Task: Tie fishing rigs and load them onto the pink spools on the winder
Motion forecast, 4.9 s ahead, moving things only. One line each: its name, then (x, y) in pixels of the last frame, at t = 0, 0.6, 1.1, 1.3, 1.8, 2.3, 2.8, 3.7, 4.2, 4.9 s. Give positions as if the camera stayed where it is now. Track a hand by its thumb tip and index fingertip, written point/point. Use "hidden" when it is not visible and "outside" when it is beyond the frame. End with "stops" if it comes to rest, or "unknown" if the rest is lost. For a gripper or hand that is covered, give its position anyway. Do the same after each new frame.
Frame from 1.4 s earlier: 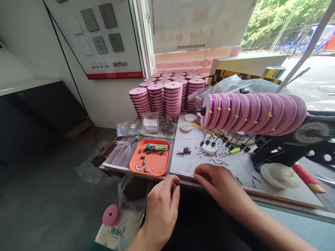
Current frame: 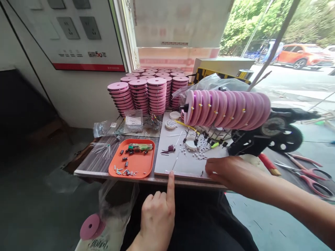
thin fishing line with black fittings: (176, 161) (176, 160) (177, 158) (184, 195) (183, 187) (185, 189) (188, 197) (190, 188) (185, 191) (184, 190)
left hand: (162, 198)/(171, 173) (161, 194)/(171, 172) (167, 193)/(171, 170) (175, 198)/(178, 187) (180, 185)/(178, 190) (184, 185)/(182, 193) (188, 194)/(174, 176) (189, 187)/(189, 195) (183, 192)/(181, 192) (186, 190)/(188, 197)

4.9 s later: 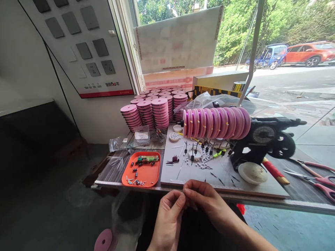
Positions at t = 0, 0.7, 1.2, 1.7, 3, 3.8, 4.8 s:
thin fishing line with black fittings: (184, 193) (186, 197) (186, 199) (189, 201) (211, 192) (224, 195) (215, 183)
left hand: (187, 194)/(189, 200) (188, 197)/(192, 203) (188, 199)/(191, 202) (191, 202)/(188, 199) (214, 192)/(211, 191) (225, 198)/(226, 201) (217, 193)/(221, 194)
right hand: (185, 189)/(185, 197) (186, 192)/(186, 198) (186, 193)/(187, 200) (215, 192)/(212, 190) (229, 192)/(220, 192) (249, 186)/(254, 174) (228, 193)/(227, 184)

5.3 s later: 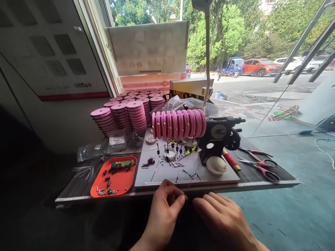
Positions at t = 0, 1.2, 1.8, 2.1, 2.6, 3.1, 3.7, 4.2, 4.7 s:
thin fishing line with black fittings: (188, 195) (195, 196) (188, 193) (176, 183) (193, 190) (200, 199) (169, 179) (185, 195) (168, 178)
left hand: (186, 196)/(186, 202) (193, 197)/(190, 194) (190, 194)/(192, 201) (179, 190)/(186, 193) (191, 195)/(191, 198) (198, 198)/(195, 197) (177, 191)/(184, 190) (184, 193)/(184, 195) (174, 189)/(178, 189)
right hand: (199, 202)/(194, 208) (203, 214)/(195, 212) (192, 200)/(189, 209) (176, 175)/(175, 180) (198, 186)/(194, 190) (203, 202)/(203, 212) (166, 173)/(166, 177) (185, 215)/(183, 220) (158, 173)/(163, 173)

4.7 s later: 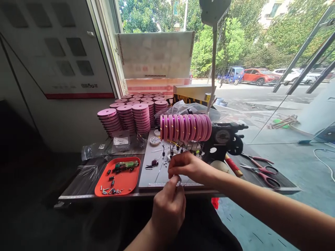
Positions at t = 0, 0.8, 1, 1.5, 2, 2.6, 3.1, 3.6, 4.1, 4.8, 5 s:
thin fishing line with black fittings: (175, 178) (202, 199) (204, 202) (191, 191) (179, 178) (195, 194) (181, 179) (181, 190) (189, 189) (175, 177) (189, 187)
left hand: (180, 189)/(184, 189) (202, 198)/(199, 197) (203, 198)/(202, 199) (186, 193)/(195, 197) (186, 191)/(194, 189) (193, 194)/(193, 196) (187, 190)/(191, 193) (186, 191)/(189, 193) (188, 190)/(188, 192) (182, 190)/(189, 189) (188, 191)/(190, 194)
right hand: (166, 173)/(170, 173) (206, 209)/(200, 210) (205, 205)/(205, 213) (192, 196)/(193, 202) (174, 175)/(175, 177) (195, 211)/(192, 218) (180, 179)/(179, 180) (184, 195)/(184, 202) (190, 190)/(188, 194) (170, 174)/(172, 176) (186, 182)/(184, 184)

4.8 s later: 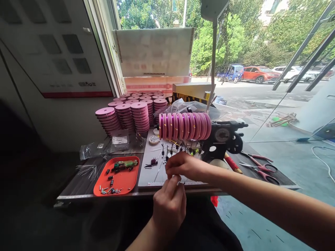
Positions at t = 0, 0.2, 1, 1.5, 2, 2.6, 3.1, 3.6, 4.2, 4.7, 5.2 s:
thin fishing line with black fittings: (174, 176) (188, 186) (199, 197) (178, 178) (201, 198) (207, 198) (204, 192) (205, 191) (204, 193) (201, 193) (198, 192)
left hand: (181, 189)/(188, 188) (187, 190)/(190, 193) (197, 196)/(199, 202) (184, 192)/(191, 190) (199, 198)/(196, 195) (203, 196)/(204, 202) (203, 199)/(204, 200) (202, 195)/(201, 199) (204, 195)/(203, 198) (199, 205)/(202, 198) (199, 205)/(198, 196)
right hand: (169, 173)/(171, 175) (185, 182)/(184, 184) (202, 214)/(202, 222) (174, 175)/(174, 178) (208, 210)/(201, 210) (211, 216)/(215, 224) (215, 187)/(206, 192) (213, 190)/(210, 189) (205, 191)/(207, 197) (202, 190)/(206, 198) (198, 194)/(199, 199)

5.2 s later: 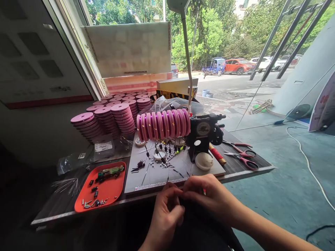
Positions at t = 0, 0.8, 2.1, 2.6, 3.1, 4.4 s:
thin fishing line with black fittings: (183, 193) (189, 197) (146, 180) (151, 194) (151, 194) hidden
left hand: (184, 206)/(183, 196) (190, 197)/(186, 197) (152, 200)/(148, 209) (144, 191)/(147, 190) (148, 194)/(151, 192) unknown
right hand: (181, 195)/(184, 199) (194, 195)/(198, 204) (153, 193)/(148, 188) (157, 197)/(153, 200) (157, 200)/(150, 199) (235, 144)/(230, 147)

